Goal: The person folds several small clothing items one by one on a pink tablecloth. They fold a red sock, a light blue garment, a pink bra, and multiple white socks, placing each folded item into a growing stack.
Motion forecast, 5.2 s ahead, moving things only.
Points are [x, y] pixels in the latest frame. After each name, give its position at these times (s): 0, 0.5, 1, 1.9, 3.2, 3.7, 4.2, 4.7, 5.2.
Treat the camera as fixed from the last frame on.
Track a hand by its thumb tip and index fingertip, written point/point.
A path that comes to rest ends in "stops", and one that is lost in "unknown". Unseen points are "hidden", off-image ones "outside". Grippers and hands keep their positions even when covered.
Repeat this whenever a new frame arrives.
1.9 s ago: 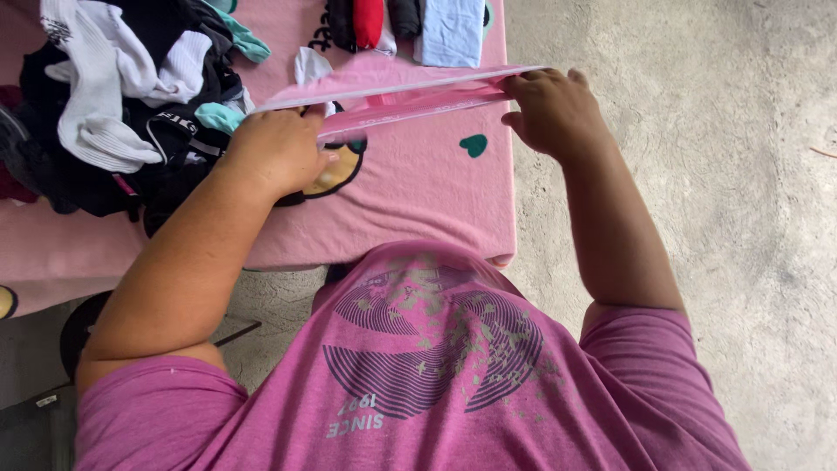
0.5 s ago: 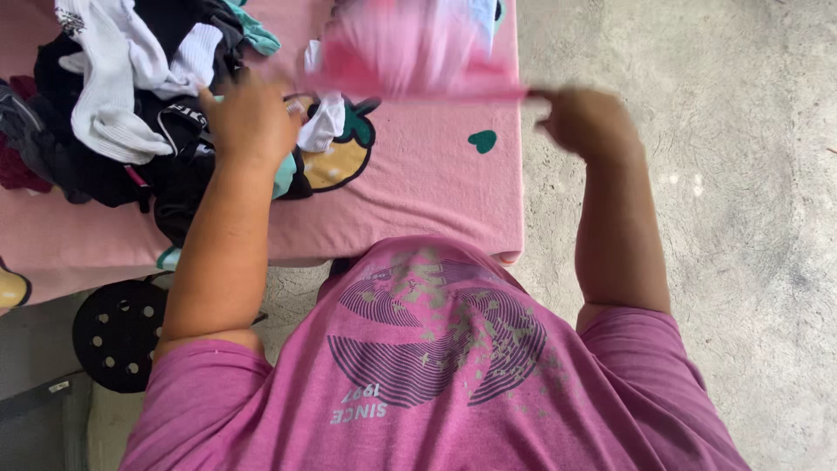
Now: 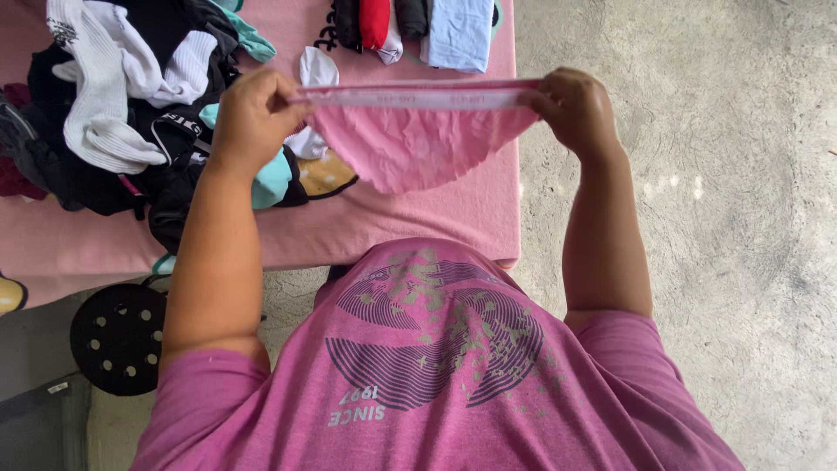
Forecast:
pink underwear: [416, 133] [424, 115] [418, 153] [421, 156] [433, 142] [459, 137] [461, 134] [435, 169] [421, 128]
left hand: [316, 106]/[292, 103] [336, 164]/[337, 157] [341, 192]/[342, 189] [394, 212]/[397, 191] [424, 185]/[432, 172] [454, 148]/[454, 134] [463, 150]/[462, 124] [428, 152]/[429, 158] [406, 125]/[400, 111]
right hand: [527, 91]/[534, 96] [513, 153]/[510, 157] [489, 195]/[496, 196] [453, 196]/[450, 191] [457, 181]/[450, 167] [471, 116]/[480, 107] [481, 120]/[501, 80] [458, 161]/[460, 141] [414, 194]/[408, 165]

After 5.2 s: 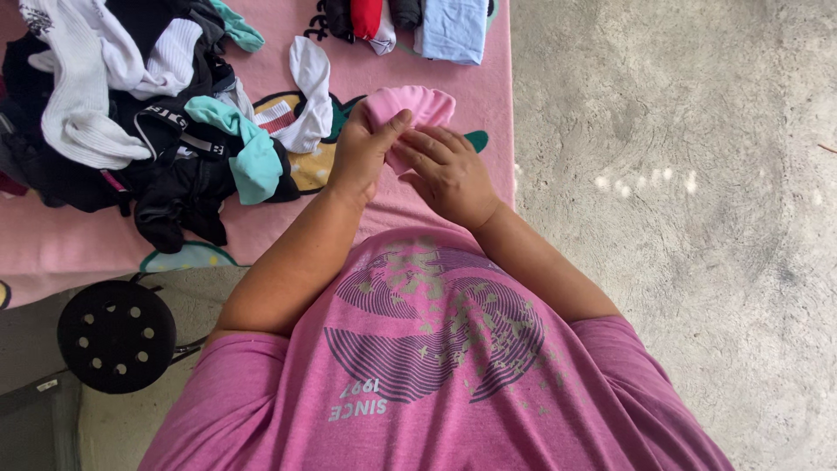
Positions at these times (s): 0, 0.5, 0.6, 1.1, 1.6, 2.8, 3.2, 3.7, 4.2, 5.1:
pink underwear: [412, 111] [416, 154] [406, 147] [417, 165] [421, 138] [415, 139] [418, 135] [439, 104] [439, 111] [411, 129]
left hand: [397, 109]/[391, 96] [389, 144]/[394, 128] [371, 145]/[378, 130] [411, 150]/[416, 131] [398, 134]/[402, 115] [387, 99]/[393, 98] [387, 98]/[402, 95] [434, 126]/[443, 110] [439, 129]/[438, 93] [402, 104]/[393, 74]
right hand: [406, 177]/[399, 147] [453, 108]/[447, 113] [477, 98]/[469, 111] [443, 111]/[405, 117] [442, 109]/[445, 114] [432, 120]/[426, 112] [418, 144]/[422, 123] [438, 131]/[454, 110] [447, 125]/[443, 111] [441, 131]/[430, 140]

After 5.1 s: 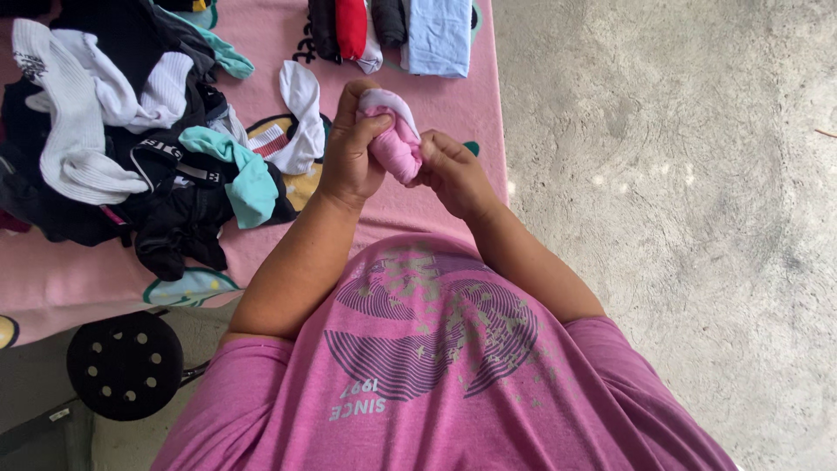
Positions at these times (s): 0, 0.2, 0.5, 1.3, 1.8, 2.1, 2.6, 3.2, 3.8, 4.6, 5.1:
pink underwear: [395, 139] [393, 140] [393, 130] [392, 132] [421, 182] [416, 190] [403, 146] [383, 120] [406, 131] [382, 5] [378, 19]
left hand: [385, 115]/[374, 87] [387, 116]/[380, 99] [377, 102]/[375, 95] [373, 111]/[371, 94] [406, 194]/[401, 183] [402, 198]/[393, 194] [415, 155]/[406, 144] [392, 128]/[398, 118] [420, 118]/[410, 107] [401, 23]/[367, 2] [324, 65]/[310, 55]
right hand: [424, 139]/[414, 148] [416, 157]/[415, 144] [415, 147]/[429, 141] [405, 162]/[419, 148] [436, 172]/[435, 165] [430, 179]/[430, 174] [428, 158]/[429, 143] [406, 159]/[408, 117] [415, 162]/[417, 154] [449, 172]/[449, 165] [447, 168]/[446, 161]

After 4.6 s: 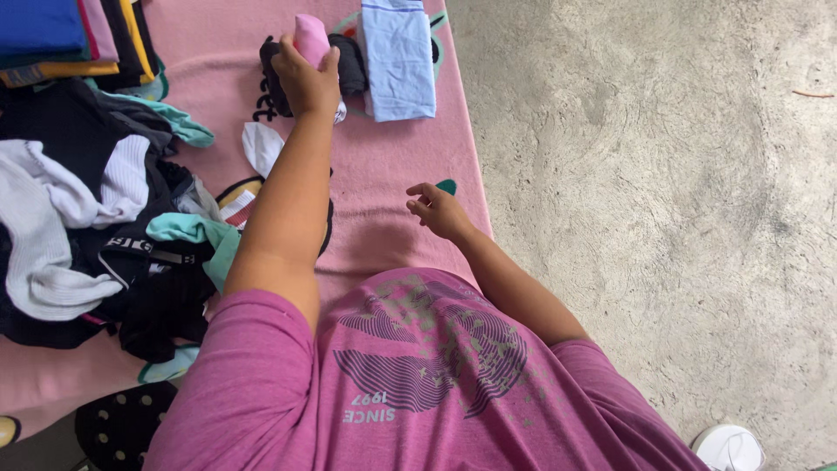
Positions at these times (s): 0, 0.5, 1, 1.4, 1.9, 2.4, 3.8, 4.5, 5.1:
pink underwear: [310, 39] [303, 55] stops
white sock with red and orange stripes: [260, 149] [260, 149] [265, 174] [315, 200] [250, 194] [249, 218] [287, 176] [276, 178] [245, 192]
left hand: [335, 52]/[295, 36] [262, 108]/[244, 100] [276, 198]/[264, 193] [318, 202]/[313, 174] [274, 209]/[275, 196] [284, 222]/[276, 201] [314, 193]/[301, 181] [287, 194]/[267, 158] [268, 191]/[255, 160]
right hand: [408, 202]/[409, 192] [407, 197]/[406, 188] [384, 210]/[380, 199] [377, 162]/[347, 184] [285, 200]/[291, 198] [272, 214]/[276, 213] [321, 175]/[326, 175] [308, 165]/[310, 168] [321, 184]/[325, 187]

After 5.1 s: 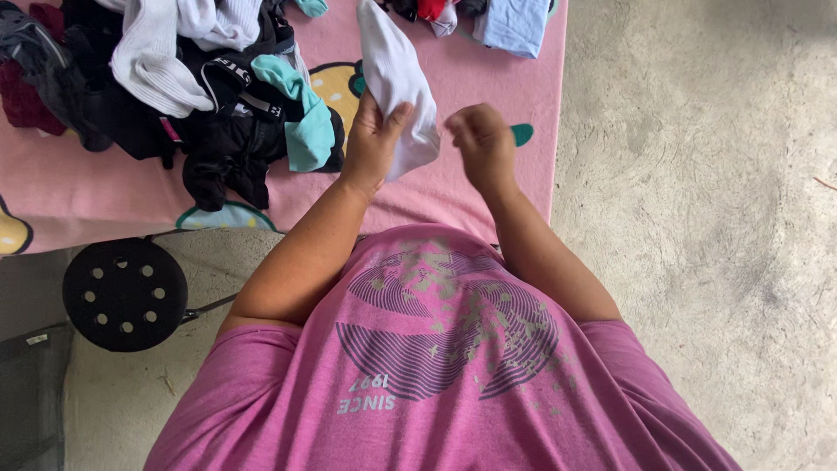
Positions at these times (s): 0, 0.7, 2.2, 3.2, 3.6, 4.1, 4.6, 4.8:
white sock with red and orange stripes: [399, 94] [377, 120] [442, 149] [463, 137] [455, 154] [457, 151] [492, 154] [492, 154]
mint green sock: [303, 111] [303, 111] [303, 111] [303, 111] [303, 111] [289, 96] [354, 93] [385, 111]
left hand: [407, 104]/[398, 73] [372, 119]/[374, 97] [427, 125]/[423, 102] [357, 111]/[350, 113] [385, 149]/[369, 122] [348, 146]/[326, 121] [356, 93]/[338, 70] [234, 50]/[181, 23]
right hand: [453, 115]/[453, 120] [425, 137]/[428, 142] [448, 103]/[444, 101] [567, 101]/[563, 111] [507, 131]/[531, 103] [442, 185]/[448, 151] [416, 151]/[415, 137] [427, 154]/[428, 145]

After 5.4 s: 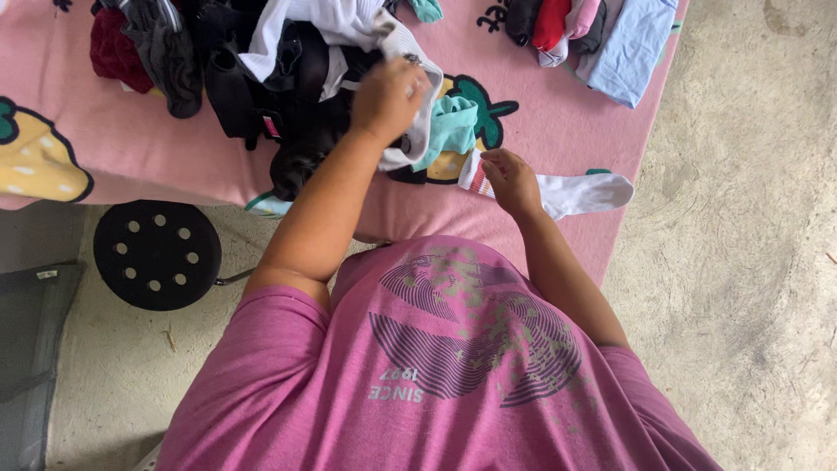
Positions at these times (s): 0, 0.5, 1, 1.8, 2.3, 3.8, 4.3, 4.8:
white sock with red and orange stripes: [556, 195] [556, 195] [556, 195] [556, 195] [556, 195] [541, 138] [511, 130] [511, 130]
off-white sock with black logo and lettering: [418, 92] [453, 83] stops
white ribbed sock: [290, 16] [398, 76] [399, 95] [396, 80] [524, 180] [502, 226] [490, 225] [507, 188]
left hand: [420, 84]/[416, 79] [427, 122]/[431, 102] [357, 44]/[357, 24] [440, 127]/[429, 110] [490, 184]/[522, 144] [439, 111]/[432, 98] [434, 190]/[419, 174] [431, 159]/[427, 142]
right hand: [483, 165]/[484, 157] [482, 162]/[482, 155] [482, 165]/[483, 158] [477, 164]/[477, 156] [626, 144]/[556, 113] [617, 148]/[620, 157] [567, 205]/[580, 215] [613, 170]/[619, 177]

